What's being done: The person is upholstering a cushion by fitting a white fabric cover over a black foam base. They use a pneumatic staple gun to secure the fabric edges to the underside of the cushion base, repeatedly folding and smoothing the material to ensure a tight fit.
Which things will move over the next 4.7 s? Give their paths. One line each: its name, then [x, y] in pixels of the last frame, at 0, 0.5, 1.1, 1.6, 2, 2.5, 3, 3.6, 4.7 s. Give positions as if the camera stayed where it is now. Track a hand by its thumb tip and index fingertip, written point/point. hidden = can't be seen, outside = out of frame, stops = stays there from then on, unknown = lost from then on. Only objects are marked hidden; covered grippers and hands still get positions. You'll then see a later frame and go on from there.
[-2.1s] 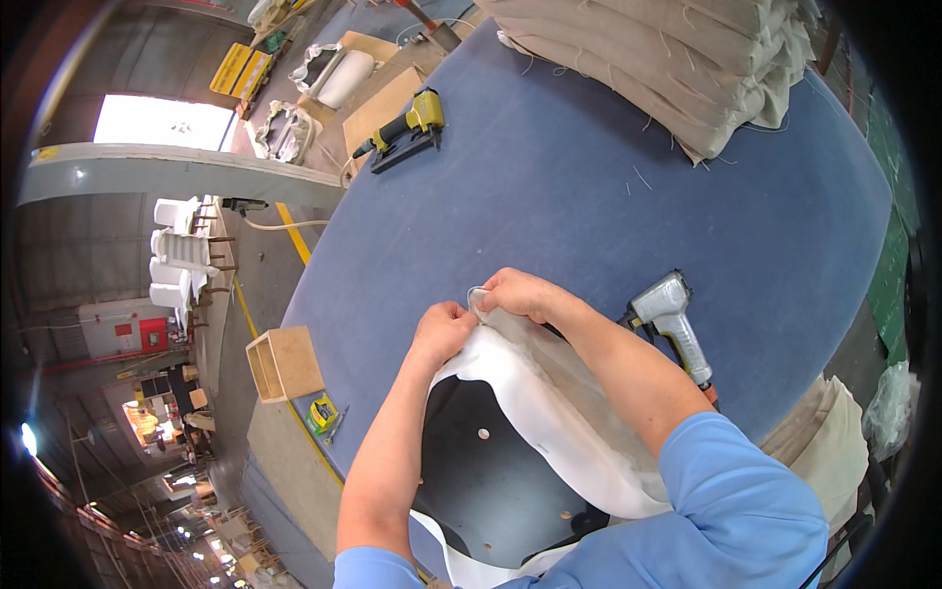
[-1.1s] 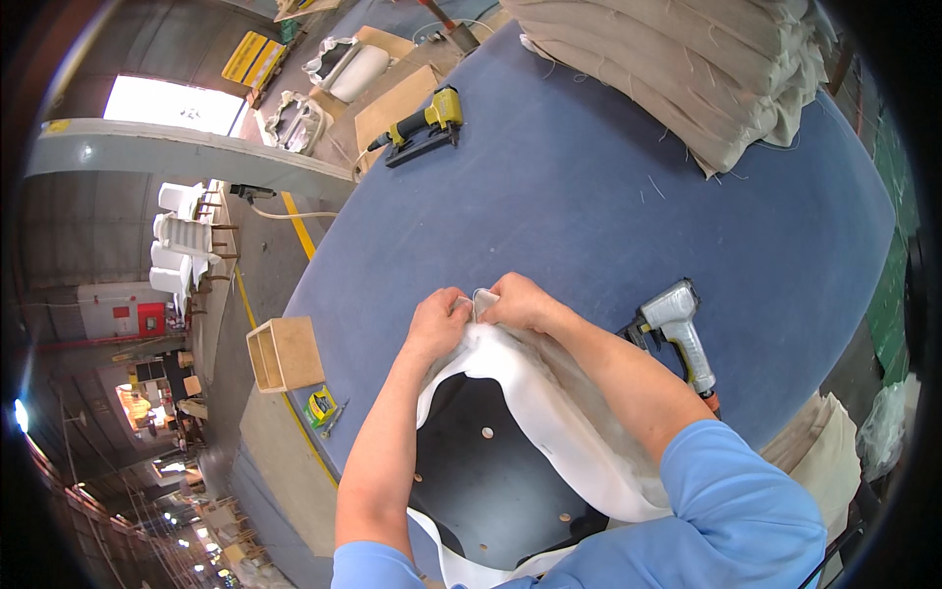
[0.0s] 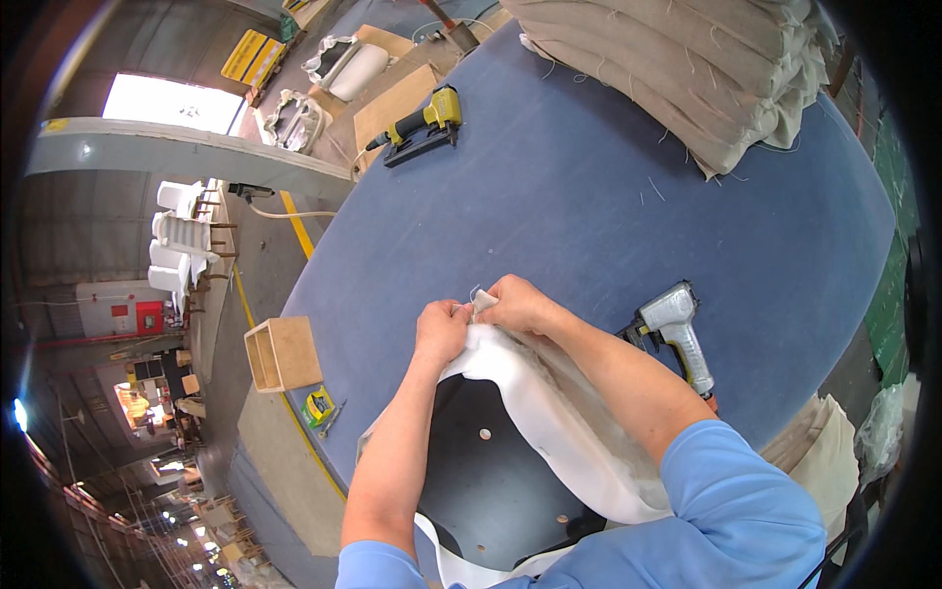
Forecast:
seat cushion with black base and white fabric cover: [512, 454] [511, 454] [510, 454] [507, 453] [502, 453] [492, 435] [488, 428] [482, 421] [479, 418]
left hand: [468, 306]/[465, 316] [480, 312]/[476, 321] [470, 326]/[470, 321] [474, 329]/[476, 322] [471, 349]/[478, 337] [470, 359]/[478, 343] [466, 365]/[482, 346] [476, 364]/[482, 351] [477, 369]/[484, 352]
right hand: [478, 321]/[482, 314] [478, 323]/[485, 317] [486, 322]/[485, 320] [495, 327]/[493, 320] [508, 342]/[496, 334] [518, 350]/[504, 340] [510, 355]/[496, 339] [498, 362]/[500, 349] [503, 367]/[501, 354]

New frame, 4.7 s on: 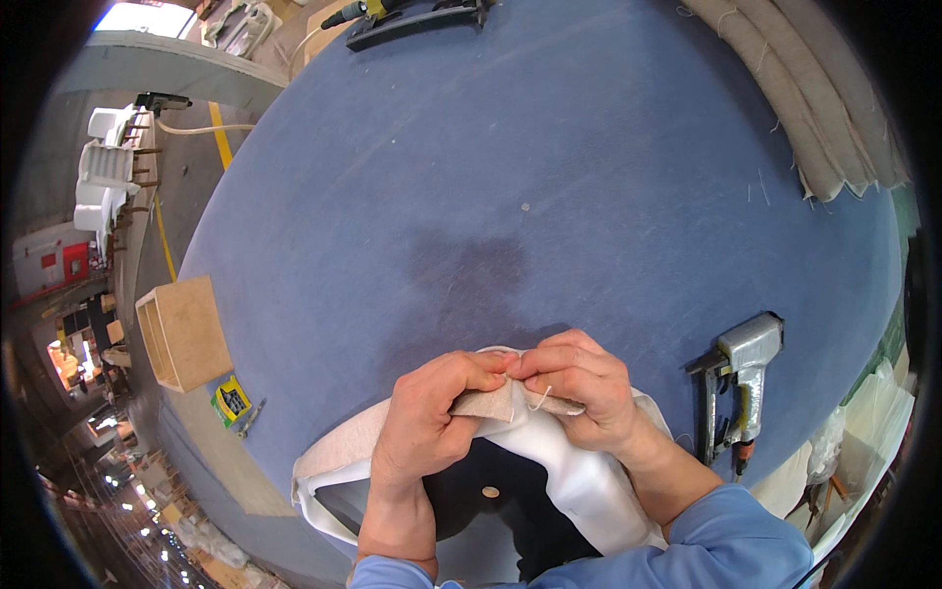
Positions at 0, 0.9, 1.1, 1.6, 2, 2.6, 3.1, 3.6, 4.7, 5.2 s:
seat cushion with black base and white fabric cover: [495, 486] [497, 485] [497, 487] [501, 486] [503, 486] [501, 487] [496, 490] [495, 490] [483, 500] [481, 500]
silver pneumatic staple gun: [743, 375] [743, 375] [743, 375] [743, 375] [743, 375] [743, 375] [743, 375] [743, 375] [740, 368] [638, 356]
left hand: [481, 399]/[500, 378] [480, 403]/[517, 363] [471, 398]/[515, 362] [474, 393]/[516, 359] [474, 400]/[517, 367] [475, 403]/[507, 379] [480, 402]/[503, 385] [496, 357]/[517, 356] [535, 372]/[540, 349] [537, 375]/[538, 336]
right hand: [527, 401]/[532, 386] [530, 407]/[540, 395] [530, 398]/[542, 387] [539, 400]/[542, 390] [536, 406]/[541, 396] [535, 411]/[536, 398] [530, 418]/[527, 407] [530, 425]/[518, 413] [741, 391]/[755, 366] [660, 399]/[579, 338]

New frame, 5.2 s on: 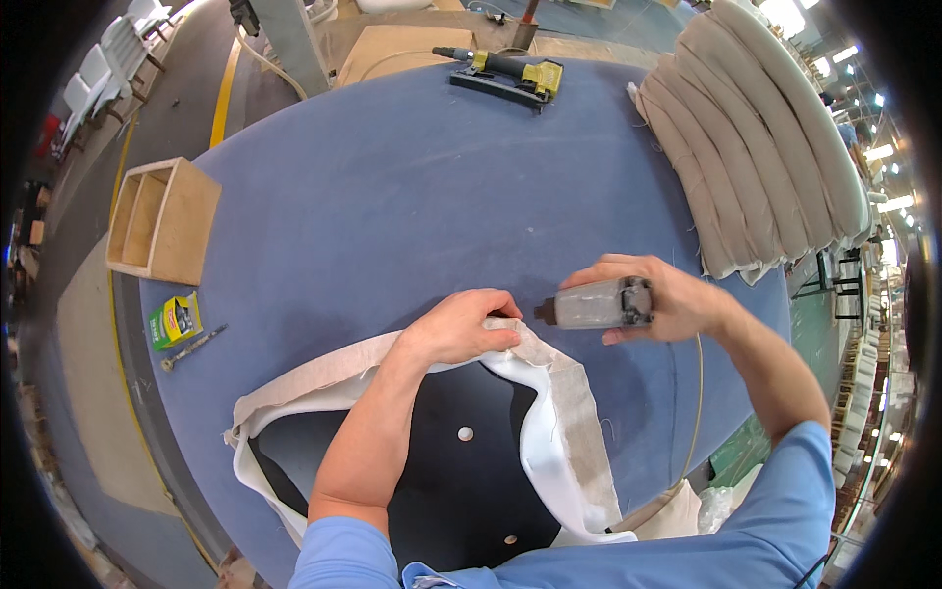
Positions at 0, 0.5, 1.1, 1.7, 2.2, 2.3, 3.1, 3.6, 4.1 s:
seat cushion with black base and white fabric cover: [442, 456] [444, 458] [443, 457] [425, 487] [423, 496] [421, 488] [414, 489] stops
silver pneumatic staple gun: [603, 303] [568, 309] [566, 314] [639, 344] [640, 359] stops
left hand: [515, 338]/[512, 318] [520, 341]/[519, 316] [520, 340]/[520, 317] [461, 330]/[452, 296] [263, 374]/[267, 352] [272, 360]/[272, 347] [263, 383]/[266, 372] [243, 406]/[250, 378] [306, 413]/[309, 384]
right hand: [613, 337]/[573, 287] [599, 304]/[524, 309] [586, 313]/[530, 310] [633, 343]/[634, 334] [456, 329]/[448, 292] [432, 317]/[429, 287] [443, 310]/[438, 300] [438, 349]/[411, 331] [367, 400]/[360, 399]

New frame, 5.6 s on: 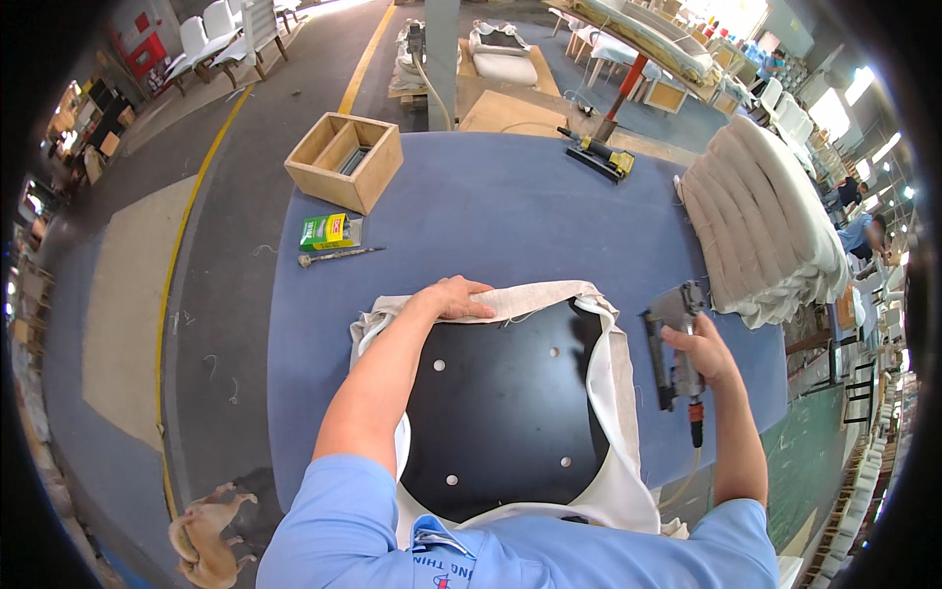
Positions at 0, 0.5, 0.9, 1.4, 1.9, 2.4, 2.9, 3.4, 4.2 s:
seat cushion with black base and white fabric cover: [500, 409] [494, 410] [500, 409] [512, 417] [499, 407] [479, 458] [610, 495] [605, 461] [428, 492]
silver pneumatic staple gun: [676, 339] [526, 335] [524, 336] [685, 390] [695, 405] stops
left hand: [496, 317]/[494, 290] [499, 325]/[501, 291] [500, 330]/[509, 295] [442, 364]/[434, 332] [396, 371]/[366, 361] [312, 477]/[249, 447] outside/[554, 572] [483, 465]/[460, 449] [404, 541]/[400, 531]
right hand: [663, 334]/[670, 320] [507, 322]/[516, 317] [498, 329]/[518, 306] [673, 372]/[678, 366] [647, 364]/[651, 361] [579, 349]/[584, 314] [710, 314]/[646, 310] [712, 440]/[715, 366] [470, 378]/[452, 330]

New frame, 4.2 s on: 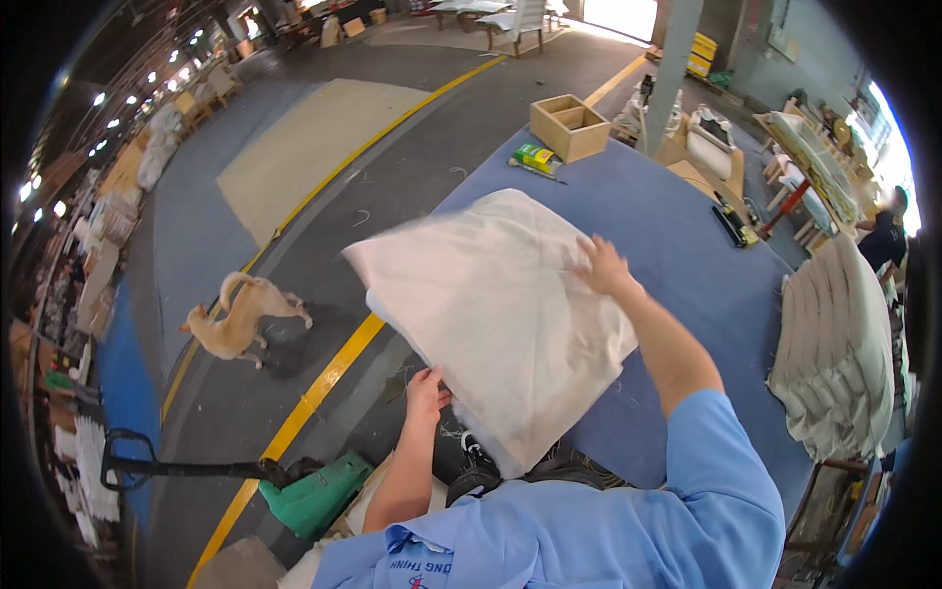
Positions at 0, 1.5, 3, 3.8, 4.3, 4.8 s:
seat cushion with black base and white fabric cover: [497, 321] [517, 315] [500, 307] [521, 315] [517, 322] [513, 325]
left hand: [440, 360]/[438, 362] [433, 345]/[430, 348] [418, 361]/[425, 362] [419, 347]/[427, 351] stops
right hand: [578, 266]/[585, 234] [488, 441]/[464, 410] [414, 331]/[399, 295] [460, 404]/[447, 378] [616, 349]/[609, 364] [555, 414]/[550, 418]

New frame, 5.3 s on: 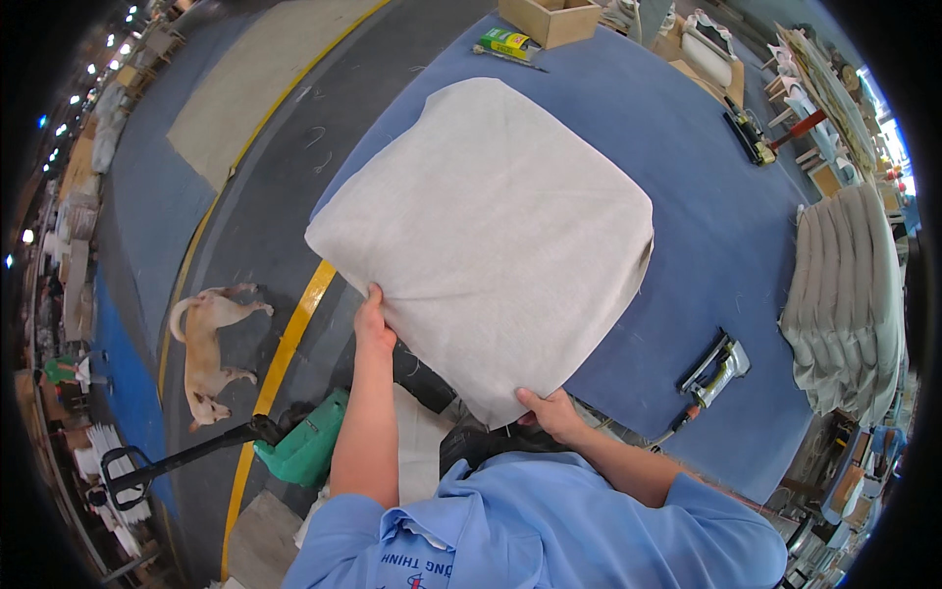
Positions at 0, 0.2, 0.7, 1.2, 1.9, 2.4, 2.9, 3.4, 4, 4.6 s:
seat cushion with black base and white fabric cover: [486, 247] [485, 242] [483, 238] [487, 237] [477, 238] [480, 236] [478, 228] [467, 220] [478, 230] [485, 227]
left hand: [376, 276]/[387, 279] [377, 280]/[389, 277] [386, 289]/[392, 288] [383, 289]/[398, 281] [387, 289]/[409, 276] [374, 284]/[393, 276] [379, 278]/[406, 284] [400, 291]/[424, 297] [388, 280]/[414, 281] [391, 280]/[412, 275]
right hand: [519, 387]/[516, 389] [518, 379]/[515, 383] [519, 378]/[518, 384] [530, 409]/[533, 415] [484, 346]/[455, 293] [473, 349]/[428, 323] [513, 229]/[491, 186] [379, 267]/[359, 214] [536, 191]/[525, 139] [376, 298]/[354, 266]

